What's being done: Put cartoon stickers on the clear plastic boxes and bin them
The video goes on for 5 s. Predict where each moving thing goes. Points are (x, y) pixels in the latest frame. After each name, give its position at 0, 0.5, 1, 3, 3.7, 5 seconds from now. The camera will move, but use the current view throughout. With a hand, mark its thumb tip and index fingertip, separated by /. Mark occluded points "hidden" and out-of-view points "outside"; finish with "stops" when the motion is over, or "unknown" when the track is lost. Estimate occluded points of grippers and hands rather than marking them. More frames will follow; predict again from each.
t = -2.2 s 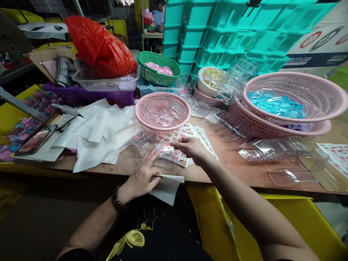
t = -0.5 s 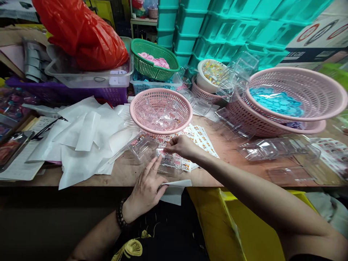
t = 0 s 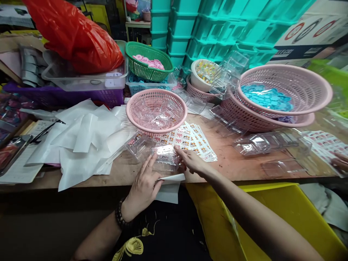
clear plastic box: (165, 158) (174, 151) (165, 156) (165, 156) (163, 153) (165, 159)
white sticker backing sheet: (170, 188) (176, 207) (146, 211) (69, 119) (54, 121) (54, 121)
small cartoon sticker: hidden hidden hidden (182, 167) (167, 154) (168, 162)
left hand: (160, 179)/(162, 180) (164, 192)/(165, 193) (149, 198)/(151, 200) (63, 125)/(35, 114) (160, 163)/(159, 153) (164, 170)/(160, 156)
right hand: (171, 145)/(175, 160) (169, 157)/(177, 140) (159, 182)/(160, 165) (187, 157)/(189, 157) (167, 153)/(176, 152) (170, 161)/(177, 159)

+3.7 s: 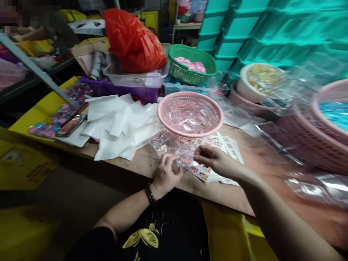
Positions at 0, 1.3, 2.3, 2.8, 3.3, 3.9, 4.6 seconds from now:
clear plastic box: (184, 157) (184, 164) (187, 166) (188, 165) (189, 164) (186, 159) (206, 166)
small cartoon sticker: (188, 159) (187, 167) (190, 169) (190, 170) (190, 168) hidden hidden
left hand: (179, 166)/(179, 156) (181, 174)/(180, 159) (181, 176)/(182, 160) (181, 176)/(182, 160) (182, 175)/(186, 169) (161, 148)/(153, 134) (162, 151)/(167, 146)
right hand: (189, 157)/(198, 160) (190, 166)/(198, 168) (192, 168)/(201, 169) (191, 167)/(201, 169) (198, 168)/(205, 159) (197, 159)/(201, 149) (210, 156)/(204, 160)

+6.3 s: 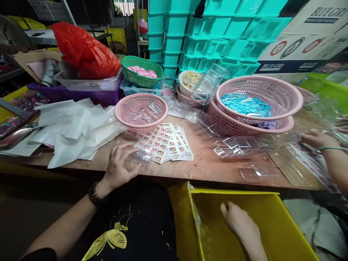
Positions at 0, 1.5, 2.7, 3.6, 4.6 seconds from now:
clear plastic box: (139, 157) (130, 149) stops
cartoon sticker sheet: (148, 138) (142, 192) (126, 198) (108, 181) (106, 175)
left hand: (141, 164)/(139, 152) (143, 185)/(141, 168) (144, 182)/(144, 183) (103, 164)/(102, 172) (122, 154)/(125, 148)
right hand: (212, 187)/(209, 190) (149, 186)/(158, 181) (146, 183)/(146, 184) (129, 152)/(139, 155) (128, 143)/(139, 148)

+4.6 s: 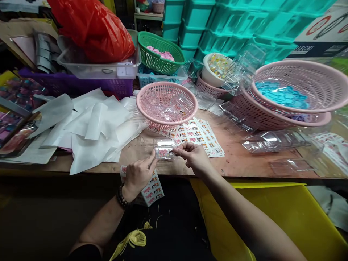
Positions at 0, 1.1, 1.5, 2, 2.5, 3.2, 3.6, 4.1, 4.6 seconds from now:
clear plastic box: (165, 150) (165, 150) (267, 188) hidden hidden hidden hidden hidden hidden
cartoon sticker sheet: (147, 186) (147, 186) (171, 193) (192, 197) (194, 182) (191, 180) (199, 191) (188, 200) (202, 202)
left hand: (155, 158)/(156, 150) (158, 158)/(149, 139) (177, 178)/(171, 154) (209, 190)/(195, 176) (210, 161)/(203, 161) (184, 171)/(181, 162) (192, 183)/(188, 175) (188, 187)/(184, 177) (192, 193)/(186, 185)
right hand: (170, 148)/(178, 152) (172, 139)/(175, 149) (296, 173)/(262, 165) unknown

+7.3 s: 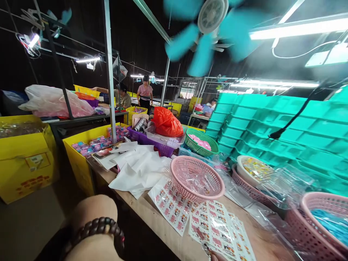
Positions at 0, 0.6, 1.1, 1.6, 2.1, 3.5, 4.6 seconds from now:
clear plastic box: hidden hidden hidden hidden outside (195, 228) (189, 226)
small cartoon sticker: hidden hidden (202, 236) outside hidden (201, 237) (193, 231)

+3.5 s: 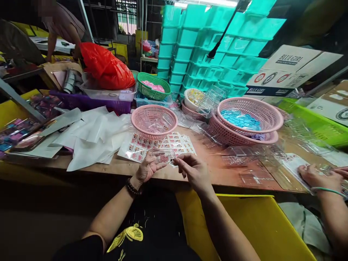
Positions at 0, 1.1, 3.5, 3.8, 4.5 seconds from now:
cartoon sticker sheet: (137, 148) (137, 148) (134, 154) (149, 175) (160, 185)
left hand: (155, 157)/(157, 149) (153, 154)/(155, 149) (126, 162)/(117, 146) (141, 173)/(139, 152) (156, 175)/(154, 174)
right hand: (175, 158)/(177, 161) (165, 157)/(170, 158) unknown

